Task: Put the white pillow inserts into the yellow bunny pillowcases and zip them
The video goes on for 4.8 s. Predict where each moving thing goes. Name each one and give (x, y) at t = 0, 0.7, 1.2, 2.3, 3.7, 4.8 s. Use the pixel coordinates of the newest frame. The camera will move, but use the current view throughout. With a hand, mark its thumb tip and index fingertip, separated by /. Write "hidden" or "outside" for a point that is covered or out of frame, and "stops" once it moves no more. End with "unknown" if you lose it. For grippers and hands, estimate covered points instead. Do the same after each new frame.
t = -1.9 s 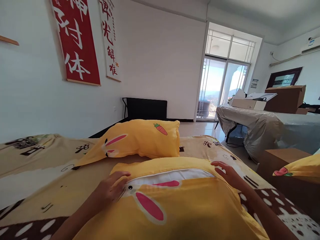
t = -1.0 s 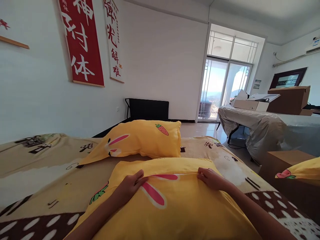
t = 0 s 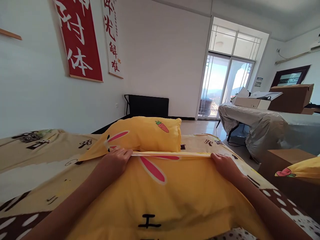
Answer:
yellow bunny pillowcase with white insert: (167, 193) (164, 181) (165, 177) (161, 150) (161, 152) (160, 153)
left hand: (123, 159)/(128, 162) (116, 203)/(130, 191) (124, 176)/(125, 185) (136, 170)/(138, 168) unknown
right hand: (214, 161)/(213, 164) (217, 184)/(210, 178) (213, 168)/(216, 172) (200, 166)/(196, 163) (198, 160)/(200, 165) (134, 174)/(131, 176)

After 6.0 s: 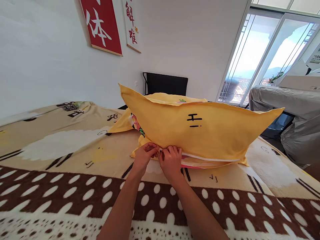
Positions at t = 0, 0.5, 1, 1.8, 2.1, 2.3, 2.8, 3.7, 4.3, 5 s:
left hand: (160, 149)/(156, 149) (162, 149)/(156, 152) (161, 148)/(158, 155) (160, 148)/(159, 154) (160, 148)/(159, 154) (160, 148)/(159, 154) (161, 146)/(158, 152) (158, 146)/(155, 154) (169, 149)/(170, 150) (167, 147)/(169, 147)
right hand: (162, 152)/(163, 154) (162, 152)/(163, 154) (162, 152)/(162, 154) (163, 153)/(164, 154) (164, 153)/(164, 155) (164, 153)/(164, 154) (167, 154)/(167, 153) (173, 151)/(172, 155) (175, 149)/(174, 151) (196, 154)/(194, 156)

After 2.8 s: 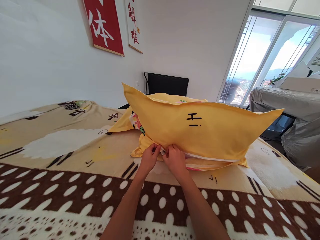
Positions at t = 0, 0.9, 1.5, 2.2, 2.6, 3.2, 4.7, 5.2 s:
left hand: (161, 146)/(158, 152) (158, 146)/(155, 154) (169, 149)/(170, 150) (167, 147)/(169, 147) (186, 152)/(189, 152) (192, 149)/(193, 151) (203, 149)/(206, 149) (217, 153)/(217, 152)
right hand: (167, 154)/(167, 153) (173, 151)/(172, 155) (175, 149)/(174, 152) (196, 154)/(194, 157) (199, 154)/(196, 156) (201, 153)/(199, 155) (226, 155)/(222, 155) (226, 155)/(223, 156)

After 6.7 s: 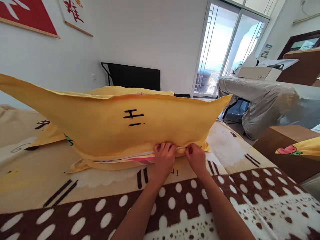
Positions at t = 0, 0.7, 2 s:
right hand: (188, 149)/(187, 151) (200, 147)/(201, 149) (202, 146)/(200, 151)

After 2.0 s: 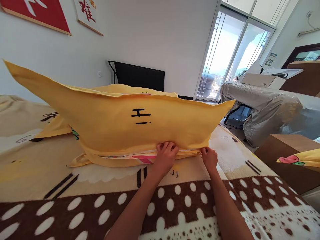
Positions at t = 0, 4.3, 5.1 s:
yellow bunny pillowcase with white insert: (144, 131) (141, 211) (147, 196)
left hand: (175, 151)/(175, 153) (146, 178)/(152, 155) (128, 158)/(135, 145)
right hand: (204, 149)/(201, 154) (156, 191)/(156, 162) (185, 157)/(184, 142)

